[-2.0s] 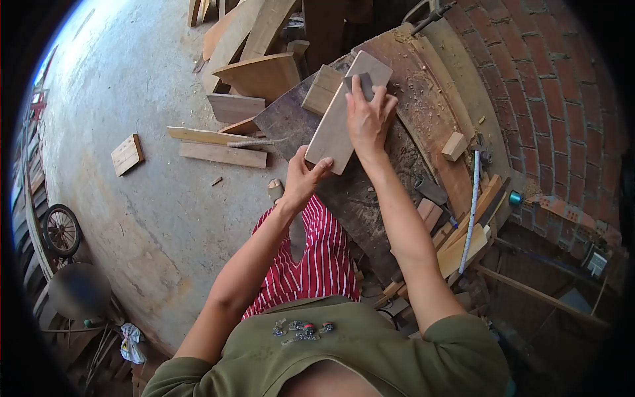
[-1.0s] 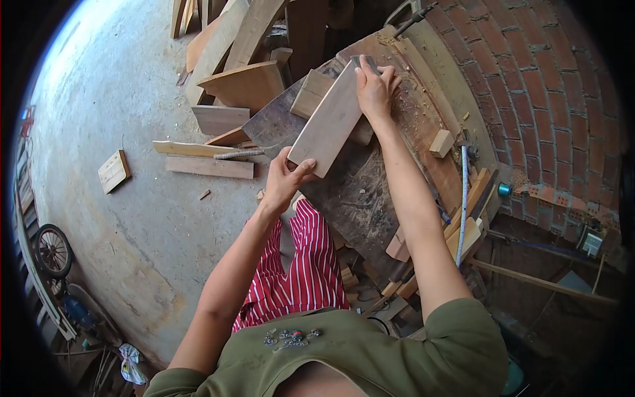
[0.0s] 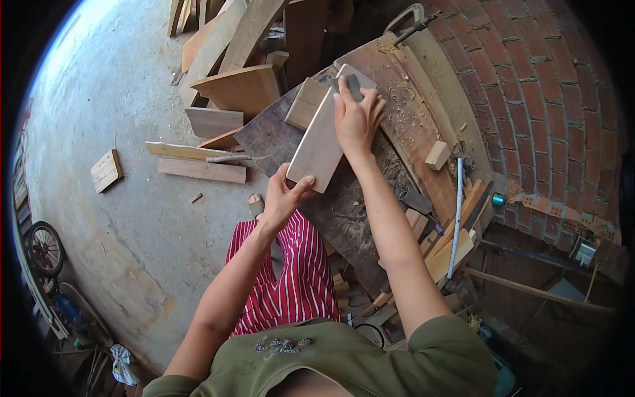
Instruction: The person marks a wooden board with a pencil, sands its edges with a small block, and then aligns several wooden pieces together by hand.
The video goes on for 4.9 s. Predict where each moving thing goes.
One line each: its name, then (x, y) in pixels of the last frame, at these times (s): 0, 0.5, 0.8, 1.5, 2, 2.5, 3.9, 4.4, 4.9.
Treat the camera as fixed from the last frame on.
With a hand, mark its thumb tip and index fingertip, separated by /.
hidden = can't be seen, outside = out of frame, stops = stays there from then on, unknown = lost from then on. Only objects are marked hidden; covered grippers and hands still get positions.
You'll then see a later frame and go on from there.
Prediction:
pinkish-brown wooden board: (329, 129) (328, 132) (335, 112) (347, 106) (352, 116) (351, 120) (340, 147) stops
small gray sanding block: (348, 87) (338, 83) (342, 88) (347, 106) (349, 133) (356, 114) (398, 69) (362, 114) (363, 116)
left hand: (311, 177)/(306, 168) (313, 175)/(308, 168) (293, 162)/(308, 153) (307, 141)/(326, 133) (327, 144)/(336, 146) (331, 152)/(335, 152) (331, 171)/(315, 167) (336, 164)/(312, 153) (337, 164)/(316, 157)
right hand: (335, 97)/(344, 81) (326, 92)/(332, 77) (330, 98)/(335, 83) (337, 114)/(344, 98) (338, 145)/(342, 127) (344, 125)/(348, 108) (391, 81)/(405, 66) (351, 128)/(366, 110) (351, 127)/(370, 110)

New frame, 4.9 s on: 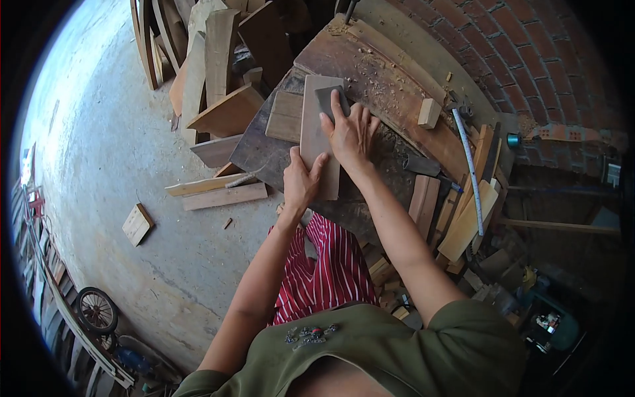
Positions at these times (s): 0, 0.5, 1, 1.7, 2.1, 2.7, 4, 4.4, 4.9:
pinkish-brown wooden board: (321, 136) (321, 131) (323, 133) (323, 131) (323, 131) (322, 131) (405, 161) (408, 161) (398, 158)
small gray sanding block: (332, 102) (332, 78) (327, 105) (311, 100) (306, 98) (331, 98) (367, 55) stops
thick grooved wooden block: (289, 117) (289, 117) (289, 117) (289, 117) (289, 117) (289, 117) (289, 117) (308, 138) (310, 131)
left hand: (324, 154)/(305, 154) (327, 155)/(306, 148) (326, 152)/(306, 145) (327, 153)/(305, 145) (326, 152)/(305, 143) (326, 152)/(306, 145) (346, 180)/(349, 128) (347, 152)/(336, 115) (328, 136)/(328, 128)
right hand: (325, 116)/(337, 94) (324, 87)/(339, 67) (318, 120)/(331, 99) (303, 115)/(315, 92) (301, 114)/(310, 90) (325, 111)/(337, 91) (418, 172)/(433, 149) (409, 181)/(426, 160) (382, 191)/(415, 174)

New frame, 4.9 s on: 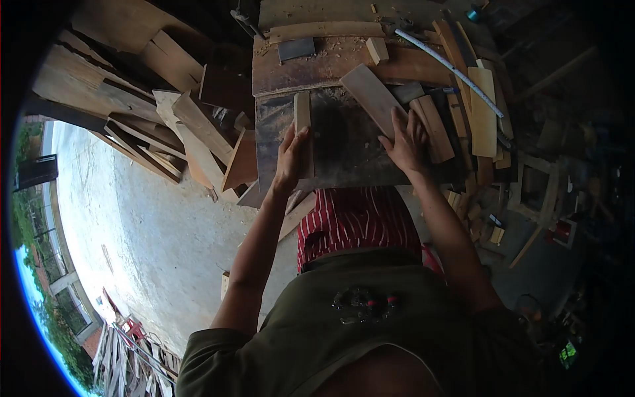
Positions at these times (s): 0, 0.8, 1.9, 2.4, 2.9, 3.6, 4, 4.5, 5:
pinkish-brown wooden board: (378, 103) (380, 107) (395, 105) (395, 105) (379, 106) (335, 145) (332, 144) (346, 146) (349, 145)
thick grooved wooden block: (304, 132) (286, 138) (347, 145) (363, 168) (300, 131) (293, 116) (294, 114) stops
left hand: (304, 129)/(306, 123) (299, 158)/(280, 141) (349, 181)/(341, 151) (344, 177)/(340, 140) (306, 163)/(284, 151) (306, 161)/(290, 151) (306, 161)/(292, 152) (273, 166)/(270, 156) (290, 131)/(285, 123)
right hand: (385, 137)/(397, 106) (386, 139)/(397, 104) (396, 155)/(378, 110) (415, 195)/(401, 158) (375, 130)/(382, 100) (358, 162)/(338, 137) (358, 161)/(334, 140) (361, 164)/(336, 145) (368, 157)/(361, 132)

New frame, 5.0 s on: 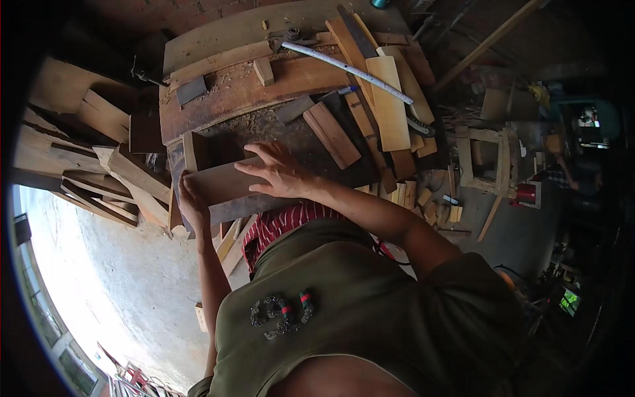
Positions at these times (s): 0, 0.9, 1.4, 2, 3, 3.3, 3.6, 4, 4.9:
pinkish-brown wooden board: (236, 180) (244, 177) (241, 178) (242, 179) (241, 177) (242, 179) (239, 180) (299, 128) (369, 96)
thick grooved wooden block: (195, 159) (194, 158) (188, 179) hidden (194, 157) (194, 157) (195, 159) (200, 166) (230, 158)
yellow wooden board: (389, 103) (369, 134) (210, 150) (220, 148) (288, 107) (393, 85) (397, 83) (397, 83) (409, 77)
left hand: (186, 178)/(185, 169) (182, 182)/(186, 176) (185, 182)/(167, 172) (186, 182)/(174, 165) (184, 179)/(184, 169) (185, 181)/(185, 170) (187, 178)/(187, 170) (212, 190)/(190, 168) (371, 85)/(378, 84)
right hand: (255, 186)/(238, 167) (393, 158)/(383, 117) (245, 161)/(220, 122) (256, 158)/(224, 121) (295, 119)/(294, 100) (386, 87)/(395, 74) (254, 187)/(239, 134) (294, 148)/(293, 100) (378, 93)/(390, 67)

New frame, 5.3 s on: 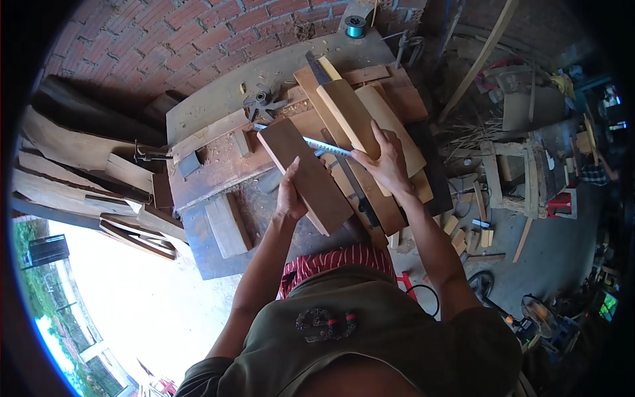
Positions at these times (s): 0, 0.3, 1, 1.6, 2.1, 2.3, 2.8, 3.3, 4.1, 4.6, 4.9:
pinkish-brown wooden board: (304, 176) (292, 186) (271, 193) (274, 213) (276, 200) (289, 184) (258, 186) (282, 169) (260, 209) (229, 220) (224, 232)
yellow wooden board: (359, 131) (303, 168) (319, 176) (283, 200) (290, 196) (302, 182) (318, 174) (288, 144) (263, 190) (219, 206) (213, 222)
pale cream wooden board: (393, 127) (393, 127) (393, 127) (393, 127) (387, 121) (345, 159) (330, 172) (294, 235) (255, 178) (212, 195) (208, 210)
left hand: (297, 156)/(317, 152) (285, 164)/(315, 155) (266, 178)/(298, 171) (268, 191)/(297, 173) (281, 178)/(301, 178) (300, 164)/(311, 162) (240, 163)/(272, 158) (262, 155)/(288, 151) (259, 229)/(232, 183) (238, 226)/(213, 199) (223, 239)/(201, 194)
right hand: (355, 156)/(376, 121) (302, 206)/(326, 164) (358, 188)/(317, 177) (292, 223)/(295, 188) (385, 144)/(410, 120) (342, 186)/(347, 167) (311, 205)/(341, 157) (319, 227)/(328, 180) (268, 225)/(263, 200) (238, 230)/(233, 178) (232, 217)/(223, 178)

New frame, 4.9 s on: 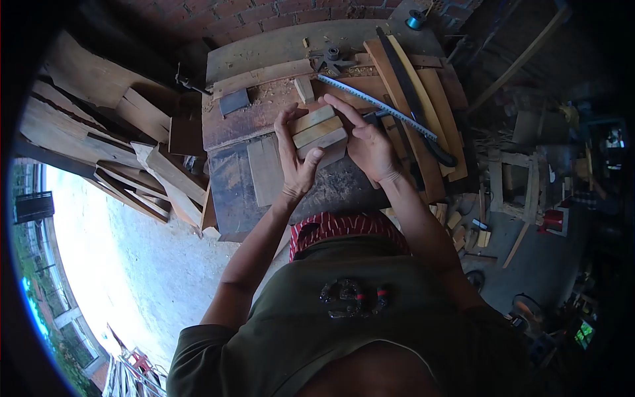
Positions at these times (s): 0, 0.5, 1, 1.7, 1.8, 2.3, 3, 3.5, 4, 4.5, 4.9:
pinkish-brown wooden board: (323, 148) (331, 137) (333, 134) (329, 135) (330, 137) (332, 138) (331, 149) (332, 158) (335, 164) (333, 151) (339, 145)
yellow wooden board: (317, 132) (322, 121) (325, 116) (319, 116) (322, 117) (322, 119) (320, 128) (324, 136) (324, 144) (322, 129) (337, 124)
pale cream wooden board: (312, 119) (323, 106) (326, 101) (316, 101) (319, 103) (324, 106) (339, 95) (330, 112) (320, 134) (327, 120) (342, 111)
left hand: (333, 150)/(297, 106) (331, 126)/(297, 102) (344, 133)/(298, 103) (281, 123)/(293, 105) (286, 125)/(293, 105) (325, 124)/(293, 103) (312, 129)/(300, 101) (307, 136)/(294, 110) (308, 141)/(297, 125) (300, 124)/(301, 101) (302, 126)/(314, 105)
right hand: (348, 128)/(330, 95) (349, 107)/(333, 89) (364, 100)/(335, 91) (359, 105)/(332, 94) (360, 106)/(333, 94) (348, 99)/(331, 91) (365, 72)/(349, 74) (311, 63)/(326, 84) (291, 115)/(289, 121) (341, 151)/(338, 95) (371, 118)/(347, 105)

